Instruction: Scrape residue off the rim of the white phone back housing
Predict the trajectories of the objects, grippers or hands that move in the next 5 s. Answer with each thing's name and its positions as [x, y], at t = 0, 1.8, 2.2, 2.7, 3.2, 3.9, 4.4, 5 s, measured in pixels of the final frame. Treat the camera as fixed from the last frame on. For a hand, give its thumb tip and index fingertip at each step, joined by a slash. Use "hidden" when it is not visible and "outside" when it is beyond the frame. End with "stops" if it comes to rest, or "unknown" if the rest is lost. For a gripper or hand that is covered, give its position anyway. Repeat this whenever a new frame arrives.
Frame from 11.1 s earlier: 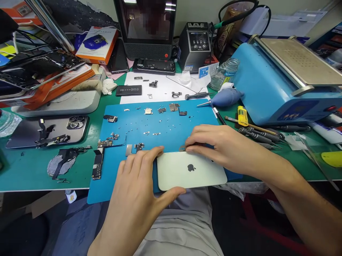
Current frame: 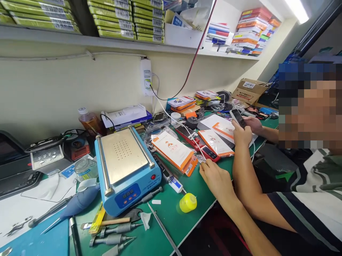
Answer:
right hand: [197, 167]/[201, 162] outside outside outside outside outside outside outside

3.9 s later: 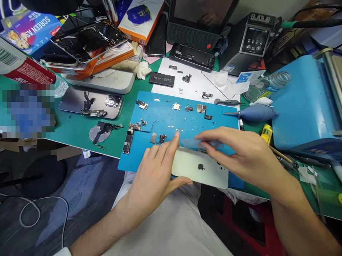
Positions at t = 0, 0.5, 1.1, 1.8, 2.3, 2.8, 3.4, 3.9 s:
clear plastic card: [191, 144] [194, 147] [236, 151] [239, 156] hidden hidden hidden hidden
left hand: [197, 179]/[181, 132] [196, 180]/[180, 132] [195, 179]/[185, 140] [192, 182]/[185, 150] [185, 182]/[185, 151] [186, 181]/[185, 151] stops
right hand: [204, 143]/[196, 140] [205, 146]/[201, 148] [249, 147]/[244, 146] [246, 158]/[243, 150] [213, 155]/[211, 146] [202, 152]/[202, 153] stops

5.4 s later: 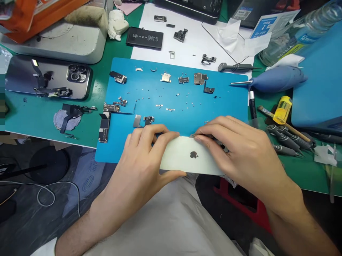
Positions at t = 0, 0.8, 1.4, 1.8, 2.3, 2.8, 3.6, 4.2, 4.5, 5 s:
white phone housing: [193, 156] [192, 155] [193, 155] [192, 155] [193, 155] [193, 155] [212, 165] [225, 169] [203, 153] [204, 148]
double-edge razor blade: [195, 135] [194, 135] [194, 134] [192, 134] [194, 134] [197, 135] [231, 154] [260, 154] [255, 154] [237, 152]
left hand: [179, 168]/[176, 134] [182, 171]/[174, 133] [178, 171]/[173, 133] [178, 171]/[173, 133] [179, 169]/[171, 132] [181, 170]/[173, 134] [184, 168]/[205, 142] [194, 180]/[172, 119] [169, 149]/[184, 129] [191, 120]/[212, 128]
right hand: [199, 135]/[196, 136] [196, 132]/[192, 137] [199, 134]/[195, 137] [198, 131]/[194, 136] [199, 131]/[193, 136] [202, 131]/[194, 136] [232, 156]/[235, 156] [260, 159]/[256, 161] [263, 158]/[243, 166] [235, 156]/[225, 165]

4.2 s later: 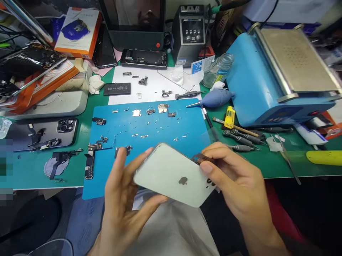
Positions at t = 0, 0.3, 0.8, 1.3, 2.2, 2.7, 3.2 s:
white phone housing: [176, 176] [167, 167] [166, 163] [156, 160] [151, 143] [150, 140] [148, 137]
double-edge razor blade: [199, 159] [196, 160] [191, 160] [184, 156] [177, 141] stops
yellow squeeze bottle: [325, 157] [325, 157] [325, 157] [325, 157] [248, 171] [216, 176] [208, 176]
left hand: [162, 191]/[127, 150] [142, 170]/[157, 149] [145, 146]/[174, 144] [137, 147]/[158, 134] [129, 136]/[142, 115] [126, 134]/[139, 116] [122, 135]/[133, 116]
right hand: [199, 162]/[200, 165] [197, 162]/[196, 170] [189, 164]/[188, 172] [219, 163]/[206, 161] unknown

